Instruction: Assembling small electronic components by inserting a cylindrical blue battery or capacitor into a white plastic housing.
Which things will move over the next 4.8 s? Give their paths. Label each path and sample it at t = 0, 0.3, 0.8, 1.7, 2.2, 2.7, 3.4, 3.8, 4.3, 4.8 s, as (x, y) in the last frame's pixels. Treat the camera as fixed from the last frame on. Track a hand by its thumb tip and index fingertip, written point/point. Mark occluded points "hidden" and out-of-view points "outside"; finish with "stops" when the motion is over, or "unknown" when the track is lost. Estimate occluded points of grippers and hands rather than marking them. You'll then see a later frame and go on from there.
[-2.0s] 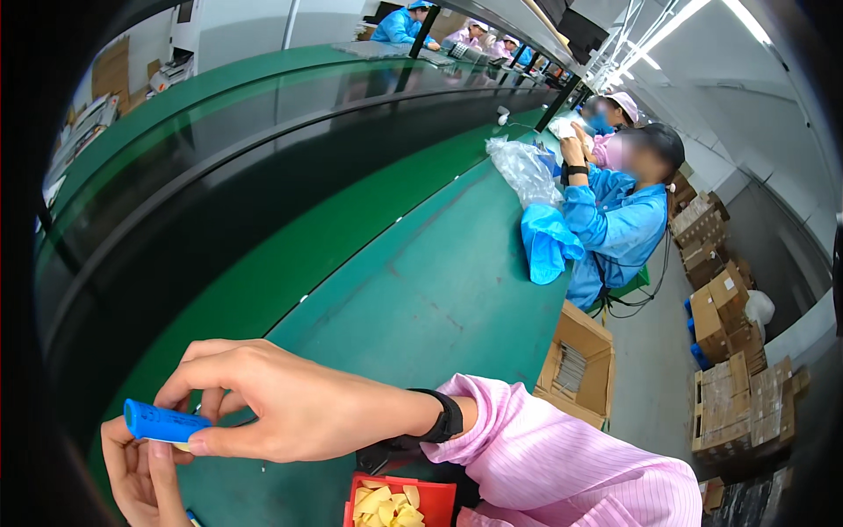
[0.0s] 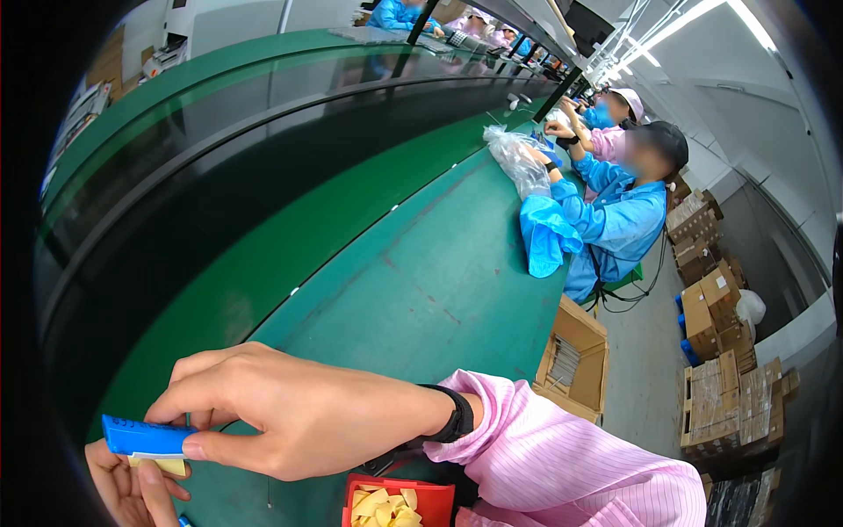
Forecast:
blue cylindrical battery with wire: (149, 437) (150, 435) (158, 388) (158, 307) (164, 327) (183, 322) (209, 306) (184, 240) (192, 200) (199, 205)
yellow tape backing paper: (159, 464) (159, 461) (203, 487) hidden hidden hidden hidden hidden hidden hidden
left hand: (146, 461)/(135, 446) (145, 458)/(138, 443) (197, 486)/(186, 465) (366, 525)/(374, 513) (365, 526)/(351, 512) (354, 518)/(347, 508) outside/(294, 514) (127, 479)/(128, 474) unknown
right hand: (198, 458)/(171, 436) (196, 455)/(181, 433) (197, 411)/(191, 382) (189, 329)/(180, 305) (188, 335)/(192, 325) (200, 340)/(204, 324) (230, 327)/(222, 304) (201, 256)/(195, 238) (203, 216)/(199, 198) (212, 222)/(204, 203)

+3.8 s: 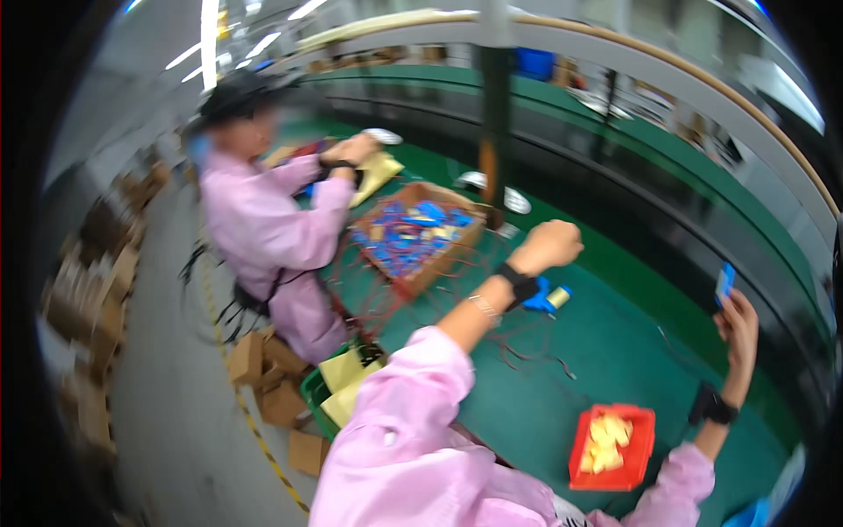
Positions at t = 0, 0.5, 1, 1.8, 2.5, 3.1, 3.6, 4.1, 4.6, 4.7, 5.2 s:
blue cylindrical battery with wire: (724, 285) (739, 280) (742, 286) (747, 280) (732, 281) (709, 268) (715, 277) (714, 278) (710, 274) (711, 279) (716, 285)
white plastic housing: (501, 194) (507, 209) (549, 177) (662, 198) (699, 244) (745, 211) (773, 237) (778, 245) (769, 241) (781, 251) (795, 281)
left hand: (576, 247)/(572, 248) (492, 192)/(488, 188) (550, 177)/(551, 172) (657, 171)/(655, 170) (687, 217)/(702, 215) (689, 223)/(713, 230) (707, 238)/(727, 241) (709, 242)/(728, 245) (704, 240)/(723, 241) (705, 247)/(722, 247) (703, 249)/(725, 246)
right hand: (725, 298)/(724, 291) (739, 291)/(738, 283) (742, 297)/(741, 288) (745, 294)/(746, 283) (729, 299)/(726, 282) (703, 293)/(704, 275) (716, 302)/(720, 288) (717, 302)/(722, 290) (709, 301)/(716, 284) (710, 308)/(718, 291) (703, 295)/(723, 277)

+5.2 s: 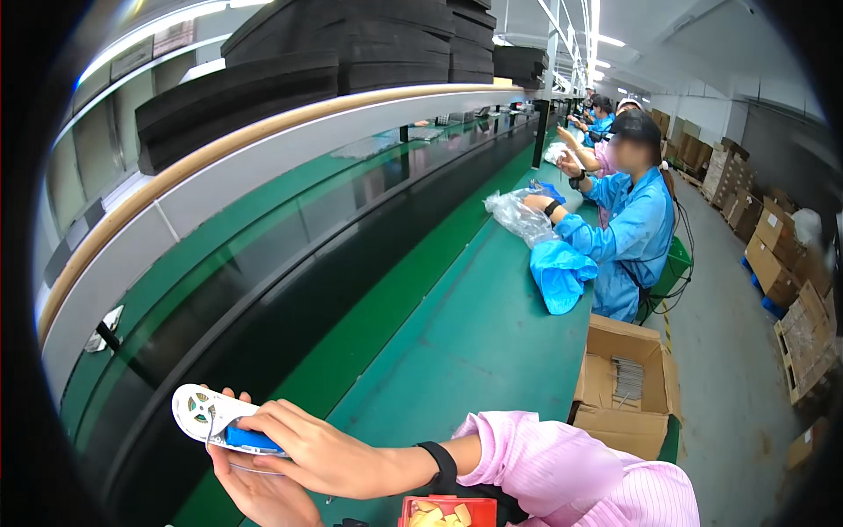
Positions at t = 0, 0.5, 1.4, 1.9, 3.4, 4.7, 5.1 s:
blue cylindrical battery with wire: (253, 437) (252, 414) (216, 410) hidden hidden hidden hidden
white plastic housing: (229, 423) (226, 403) (198, 470) (344, 327) stops
blue cylindrical battery with wire: outside outside outside hidden (263, 465) (287, 336) (295, 342)
left hand: (210, 451)/(210, 398) (215, 420)/(223, 385) (238, 418)/(236, 421) outside (249, 469)/(248, 464) (417, 525)/(407, 521) (270, 433)/(263, 424)
right hand: (265, 462)/(244, 424) (268, 428)/(250, 402) (288, 402)/(264, 394) (284, 418)/(262, 412) (263, 419)/(243, 405) (299, 319)/(276, 311) (299, 328)/(281, 320)

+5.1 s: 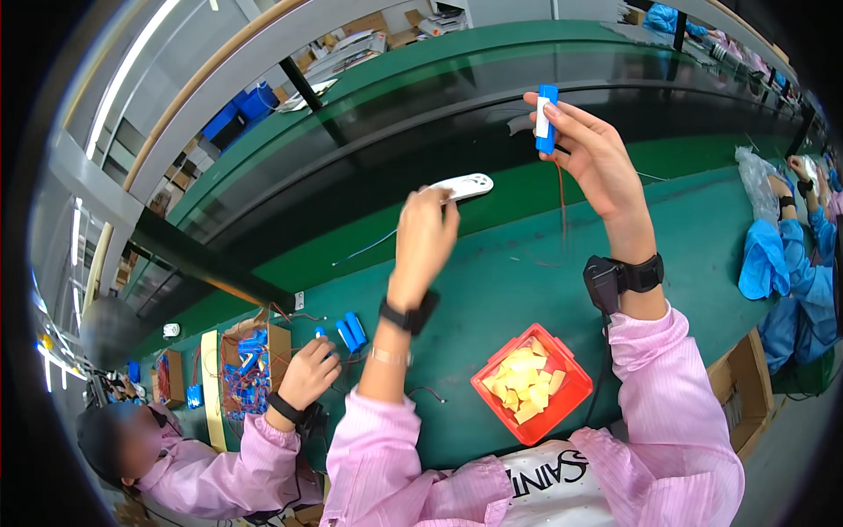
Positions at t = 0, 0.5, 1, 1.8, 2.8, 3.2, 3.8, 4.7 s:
blue cylindrical battery with wire: (545, 119) (547, 122) (575, 103) (494, 142) (464, 165) (456, 193) (451, 193) (430, 183)
white plastic housing: (454, 188) (474, 184) (499, 186) (445, 120) (426, 177) (404, 181) (393, 173) (427, 172)
left hand: (451, 204)/(449, 194) (486, 191)/(466, 180) (499, 183)/(492, 168) (407, 138)/(427, 122) (345, 159)/(344, 142) (350, 155)/(370, 149) (315, 169)/(380, 115) (355, 161)/(425, 120)
right hand: (555, 109)/(534, 101) (556, 121)/(527, 109) (579, 102)/(554, 86) (505, 139)/(482, 126) (476, 167)/(459, 151) (465, 194)/(447, 181) (464, 211)/(446, 170) (454, 206)/(455, 180)

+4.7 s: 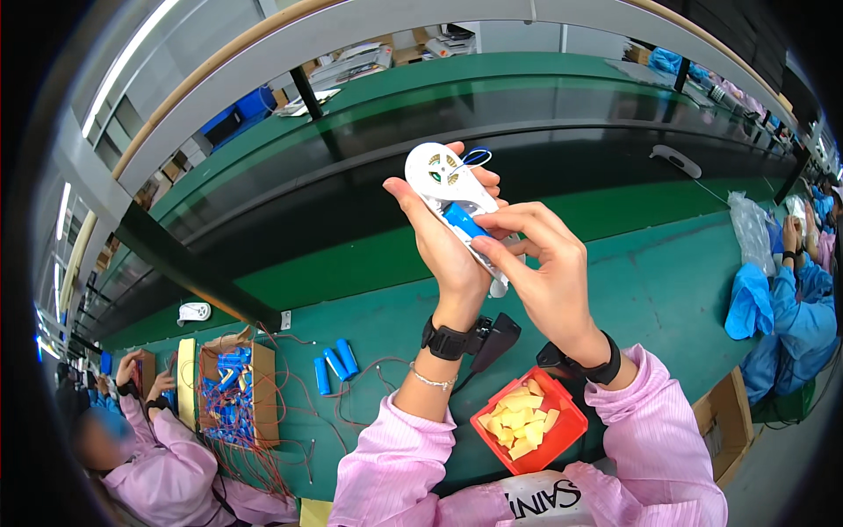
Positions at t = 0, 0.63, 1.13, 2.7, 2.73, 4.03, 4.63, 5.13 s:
blue cylindrical battery with wire: (466, 224) (498, 197) (496, 213) hidden hidden hidden hidden hidden
white plastic housing: (456, 208) (454, 191) (460, 208) (651, 211) stops
blue cylindrical battery with wire: (346, 356) (346, 356) (346, 356) (366, 306) (370, 299) (470, 240) (475, 237) (473, 246)
yellow tape backing paper: hidden hidden hidden (375, 305) (379, 297) hidden (462, 237) (461, 246)
left hand: (381, 186)/(457, 152) (419, 184)/(463, 142) (423, 173)/(452, 170) (370, 301)/(367, 292) (372, 288)/(376, 276) (449, 246)/(444, 237) (457, 248)/(452, 237) (451, 247)/(450, 245)
right hand: (481, 247)/(484, 220) (505, 227)/(500, 190) (501, 225)/(497, 194) (501, 261)/(496, 234) (494, 262)/(489, 234) (474, 269)/(466, 226) (478, 263)/(468, 218) (475, 271)/(462, 225)

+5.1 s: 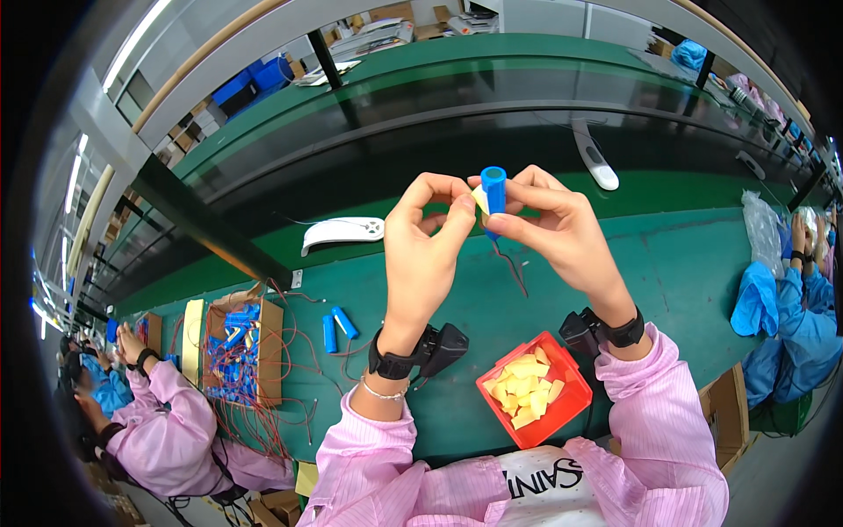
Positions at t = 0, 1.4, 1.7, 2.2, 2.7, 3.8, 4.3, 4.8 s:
blue cylindrical battery with wire: (494, 195) (588, 132) (594, 132) (567, 135) (501, 166) (504, 174) (523, 158) (492, 161)
white plastic housing: (342, 231) (342, 231) (342, 231) (451, 193) (486, 160) (491, 149) (513, 130) (498, 147)
left hand: (471, 198)/(470, 197) (531, 365)/(520, 357) (524, 281)/(524, 275) (445, 189)/(436, 183) (443, 145)/(481, 133) (451, 163)/(473, 130) (479, 155)/(485, 124) (432, 148)/(450, 164)
right hand: (494, 223)/(482, 180) (595, 136)/(577, 109) (599, 133)/(584, 111) (570, 141)/(556, 125) (503, 181)/(502, 153) (496, 199)/(504, 159) (515, 186)/(518, 147) (531, 175)/(514, 147)

